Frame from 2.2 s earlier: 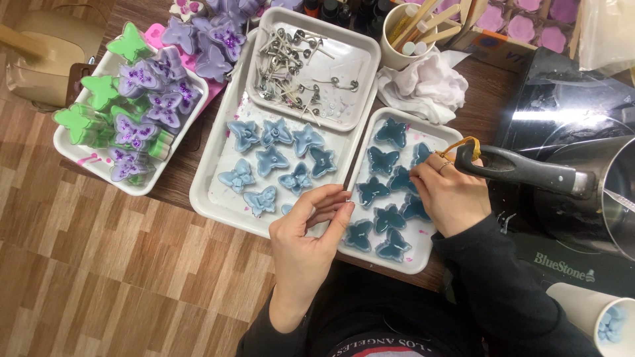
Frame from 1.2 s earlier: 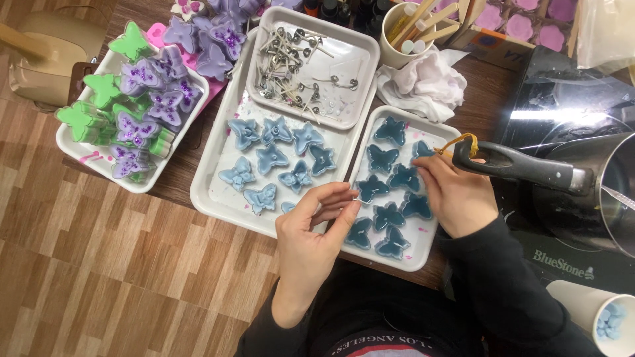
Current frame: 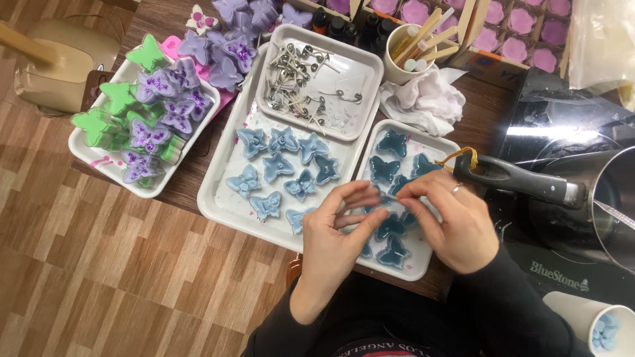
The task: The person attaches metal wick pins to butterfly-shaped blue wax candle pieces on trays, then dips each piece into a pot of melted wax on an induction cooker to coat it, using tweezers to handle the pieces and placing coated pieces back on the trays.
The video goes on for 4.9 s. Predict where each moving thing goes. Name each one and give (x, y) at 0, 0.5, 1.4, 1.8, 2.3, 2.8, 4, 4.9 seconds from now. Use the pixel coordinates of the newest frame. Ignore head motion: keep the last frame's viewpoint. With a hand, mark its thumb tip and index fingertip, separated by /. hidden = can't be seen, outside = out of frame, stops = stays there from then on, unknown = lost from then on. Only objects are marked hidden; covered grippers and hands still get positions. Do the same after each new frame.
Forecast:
short white wick with metal tab: (389, 197) (389, 173) (388, 168) (387, 167) (386, 167) (385, 167) hidden hidden
left hand: (383, 212)/(368, 183) (367, 205)/(352, 178) (362, 206)/(343, 178) (363, 206)/(344, 178) (361, 207)/(343, 179) (361, 207)/(342, 179) (304, 192)/(295, 169) (315, 161)/(306, 137)
right hand: (404, 203)/(407, 194) (399, 175)/(401, 170) (396, 174)/(398, 170) (394, 173)/(395, 171) (392, 173)/(394, 171) (392, 171)/(393, 168) (325, 171)/(319, 159) (347, 106)/(348, 102)

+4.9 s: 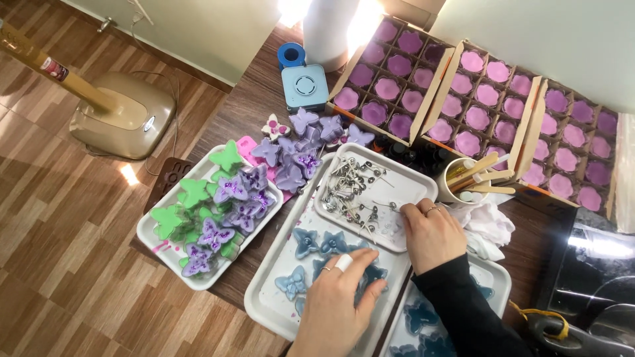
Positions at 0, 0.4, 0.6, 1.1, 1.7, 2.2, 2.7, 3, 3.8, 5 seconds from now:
short white wick with metal tab: (401, 210) hidden hidden hidden (378, 245) (409, 331) outside outside (460, 308) (476, 279)
left hand: (381, 282)/(372, 253) (379, 279)/(367, 249) (377, 277)/(365, 250) (374, 280)/(362, 251) (379, 285)/(364, 252) (404, 341)/(399, 320) outside/(441, 351) outside/(446, 356) (446, 335)/(432, 305) (458, 318)/(446, 291)
right hand: (406, 216)/(406, 212) (411, 212)/(410, 210) (411, 212)/(412, 211) (410, 213)/(411, 211) (389, 253)/(387, 244) (420, 340)/(412, 327) outside/(454, 351) outside/(467, 356) (464, 322)/(468, 314) (486, 286)/(492, 285)

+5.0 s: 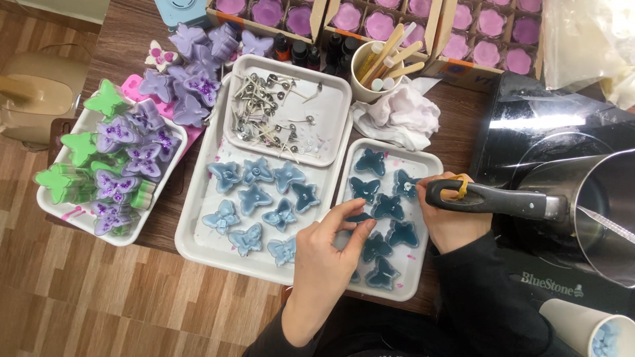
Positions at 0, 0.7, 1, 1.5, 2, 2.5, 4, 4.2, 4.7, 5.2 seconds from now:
left hand: (373, 224)/(361, 201) (373, 226)/(360, 202) (374, 228)/(360, 203) (372, 231)/(358, 206) (370, 230)/(356, 206) (358, 233)/(350, 212) (235, 185)/(220, 159) (238, 181)/(223, 156) (242, 180)/(228, 155) (236, 179)/(223, 155)
right hand: (421, 190)/(428, 187) (420, 193)/(425, 190) (419, 194)/(425, 190) (420, 195)/(426, 191) (423, 193)/(428, 188) (402, 219)/(407, 211) (260, 103)/(250, 92) (261, 100)/(253, 92) (265, 99)/(260, 91) (281, 86)/(275, 84)

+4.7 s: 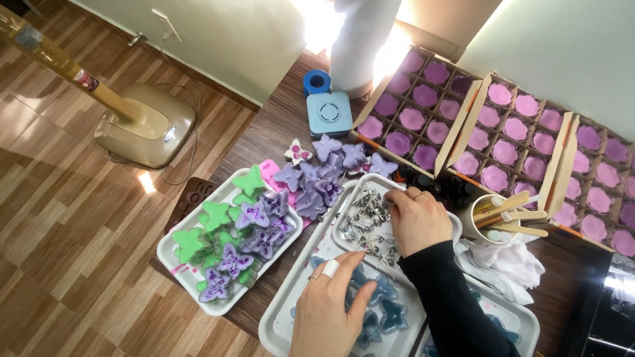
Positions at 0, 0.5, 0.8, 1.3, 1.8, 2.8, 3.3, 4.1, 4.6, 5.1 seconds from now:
short white wick with metal tab: hidden (398, 198) (393, 205) (396, 214) (402, 236) (477, 340) (486, 301) (483, 295) stops
left hand: (371, 285)/(360, 254) (370, 284)/(358, 254) (371, 286)/(359, 256) (375, 295)/(360, 263) (379, 315)/(367, 278) outside/(450, 336) (467, 356)/(456, 322) (459, 350)/(445, 312) (453, 349)/(439, 311) (452, 349)/(436, 311)
right hand: (392, 206)/(390, 197) (411, 201)/(404, 196) (397, 206)/(398, 202) (402, 217)/(405, 211) (412, 244)/(413, 236) (488, 353)/(491, 344) (494, 305)/(499, 303) (489, 297)/(494, 297) stops

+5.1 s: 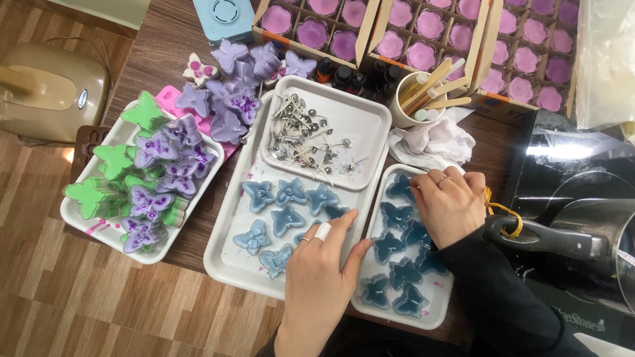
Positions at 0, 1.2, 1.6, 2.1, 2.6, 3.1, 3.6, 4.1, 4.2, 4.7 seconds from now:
light blue butterfly candle: (258, 194) (258, 194) (258, 194) (259, 191) (261, 191) (250, 204) (357, 284) (479, 337) (501, 343) (530, 339)
white paper cup of blue wax pieces: (601, 347) (601, 347) (601, 347) (601, 347) (601, 347) (601, 347) (601, 347) (601, 347) (601, 347) outside
left hand: (369, 242)/(352, 212) (285, 261)/(278, 239) (246, 229)/(232, 210) (245, 211)/(227, 191) (252, 207)/(236, 187) (242, 233)/(215, 209) (362, 322)/(342, 293) outside/(470, 324) outside/(495, 323) (518, 355)/(531, 321)
right hand: (411, 187)/(417, 184) (325, 238)/(322, 221) (297, 206)/(295, 181) (264, 204)/(254, 176) (266, 203)/(259, 179) (252, 227)/(252, 193) (365, 320)/(378, 281) outside outside outside

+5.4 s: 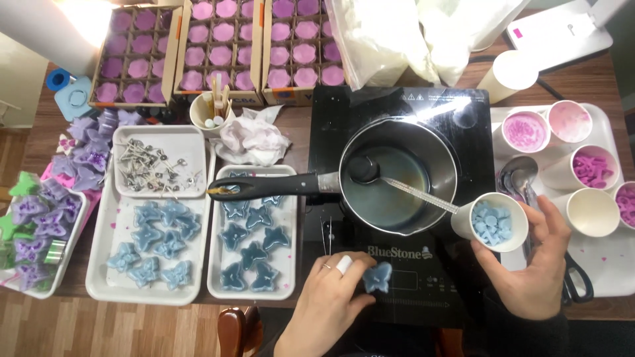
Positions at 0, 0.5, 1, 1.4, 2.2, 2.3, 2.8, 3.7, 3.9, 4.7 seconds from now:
white paper cup of blue wax pieces: (492, 222) (485, 211) stops
long metal spoon: (409, 190) (409, 190) (406, 182) (396, 187) (404, 208) (397, 201) (394, 201) (392, 211) (422, 187) (427, 186)
left hand: (373, 300)/(371, 263) (296, 201)/(294, 184) (284, 194)/(289, 187) (293, 196)/(296, 188) (292, 204)/(286, 186) (293, 204)/(288, 187) (293, 207)/(288, 188) (293, 210)/(289, 191) stops
right hand: (477, 243)/(543, 196) (465, 224)/(482, 203) (455, 209)/(459, 193) (415, 213)/(411, 189) (462, 239)/(455, 226) (449, 238)/(442, 225) (442, 238)/(437, 227) (443, 244)/(437, 230) (474, 217)/(467, 209) (485, 208)/(477, 203)

